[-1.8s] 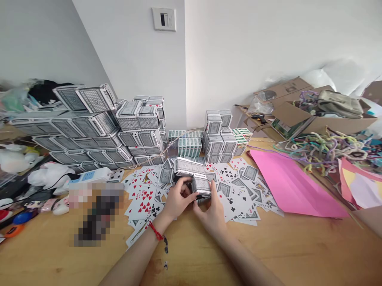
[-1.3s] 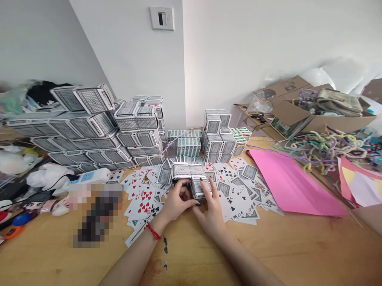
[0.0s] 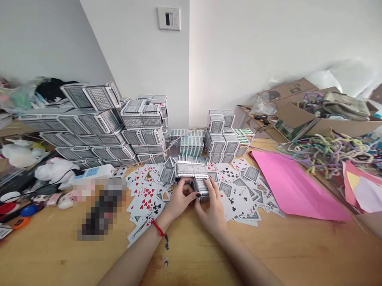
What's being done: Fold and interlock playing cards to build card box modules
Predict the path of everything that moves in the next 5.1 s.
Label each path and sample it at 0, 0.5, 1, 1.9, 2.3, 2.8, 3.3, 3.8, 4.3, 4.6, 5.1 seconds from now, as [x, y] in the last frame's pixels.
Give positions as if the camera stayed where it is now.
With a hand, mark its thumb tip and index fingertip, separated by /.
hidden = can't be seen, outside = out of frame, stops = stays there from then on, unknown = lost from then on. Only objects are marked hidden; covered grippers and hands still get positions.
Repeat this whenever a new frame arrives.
right hand: [200, 200]/[205, 181] [200, 200]/[205, 181] [200, 199]/[205, 181] [203, 196]/[202, 182] [203, 197]/[202, 182] [204, 196]/[204, 180] [203, 197]/[205, 180] [203, 199]/[198, 185] stops

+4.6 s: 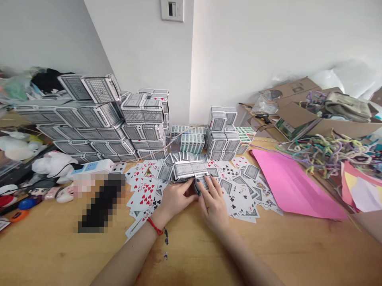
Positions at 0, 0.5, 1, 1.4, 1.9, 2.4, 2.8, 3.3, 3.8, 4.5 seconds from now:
interlocked playing card box module: [193, 173] [193, 174] [192, 174] [192, 173] [193, 173] [192, 173] [193, 174] [193, 173] [206, 168] [184, 190]
left hand: [196, 195]/[195, 179] [197, 196]/[196, 178] [196, 196]/[196, 180] [196, 197]/[198, 189] [198, 196]/[195, 180] [196, 195]/[199, 184] [195, 195]/[199, 190] [194, 197]/[201, 188] [192, 189]/[191, 188] [175, 174]/[176, 159]
right hand: [203, 196]/[197, 182] [202, 197]/[197, 183] [203, 197]/[198, 183] [203, 196]/[198, 183] [202, 197]/[197, 183] [201, 199]/[199, 183] [200, 199]/[198, 184] [202, 193]/[202, 180] [220, 182]/[212, 175] [195, 203]/[196, 182]

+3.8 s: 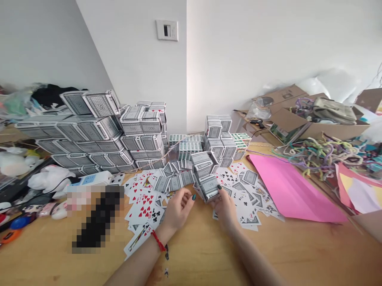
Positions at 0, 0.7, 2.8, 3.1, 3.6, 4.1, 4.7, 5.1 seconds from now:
interlocked playing card box module: [205, 176] [184, 200] [196, 208] stops
left hand: [192, 199]/[190, 197] [174, 184]/[175, 169] [197, 223]/[192, 175] [200, 221]/[200, 179] [199, 209]/[205, 190] [195, 206]/[204, 194] stops
right hand: [219, 189]/[211, 183] [195, 213]/[195, 191] [210, 199]/[212, 182] [205, 208]/[211, 184] [206, 208]/[210, 186] [210, 208]/[215, 192] [212, 208]/[217, 192] [214, 207]/[219, 193]

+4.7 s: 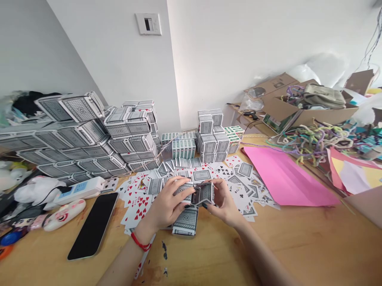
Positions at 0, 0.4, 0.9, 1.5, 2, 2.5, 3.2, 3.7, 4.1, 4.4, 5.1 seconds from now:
left hand: [187, 204]/[196, 191] [187, 204]/[196, 192] [187, 204]/[195, 193] [184, 201]/[193, 189] [184, 201]/[193, 188] [185, 202]/[194, 189] [187, 202]/[192, 182] stops
right hand: [206, 204]/[211, 188] [208, 204]/[212, 189] [208, 204]/[213, 189] [207, 205]/[212, 189] [209, 205]/[213, 189] [206, 204]/[210, 188] [201, 207]/[201, 184] [199, 208]/[199, 184] [199, 203]/[199, 182] [199, 200]/[201, 181] [196, 200]/[200, 182]

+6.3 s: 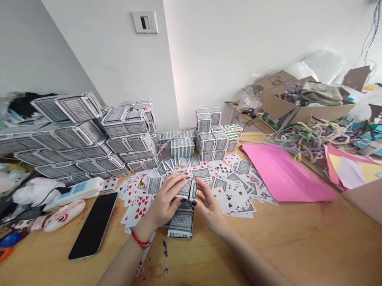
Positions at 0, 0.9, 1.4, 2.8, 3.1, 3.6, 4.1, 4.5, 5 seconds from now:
interlocked playing card box module: [183, 207] [182, 207] [183, 207] [184, 207] [187, 202] [187, 186] [186, 195] [186, 202] [186, 204]
left hand: [184, 200]/[190, 181] [184, 199]/[193, 183] [185, 199]/[194, 183] [175, 188]/[181, 181] [169, 184]/[173, 171] [182, 194]/[178, 169] [179, 189]/[179, 174] [187, 188]/[190, 188] [185, 186]/[188, 187]
right hand: [194, 201]/[195, 180] [194, 202]/[196, 181] [194, 201]/[196, 179] [203, 186]/[194, 186] [197, 191]/[186, 197] [200, 202]/[206, 174] [202, 190]/[203, 177] [196, 198]/[195, 180] [195, 199]/[196, 182]

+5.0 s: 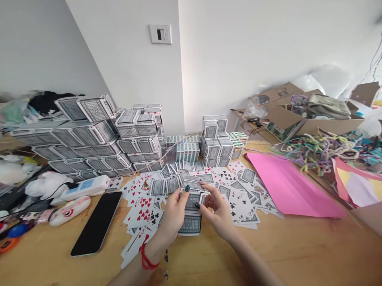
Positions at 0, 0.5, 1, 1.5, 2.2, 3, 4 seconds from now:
left hand: [190, 190]/[193, 191] [189, 188]/[190, 196] [186, 188]/[187, 192] [182, 188]/[183, 189] [181, 188]/[182, 190] [181, 187]/[181, 187] [184, 186]/[186, 185]

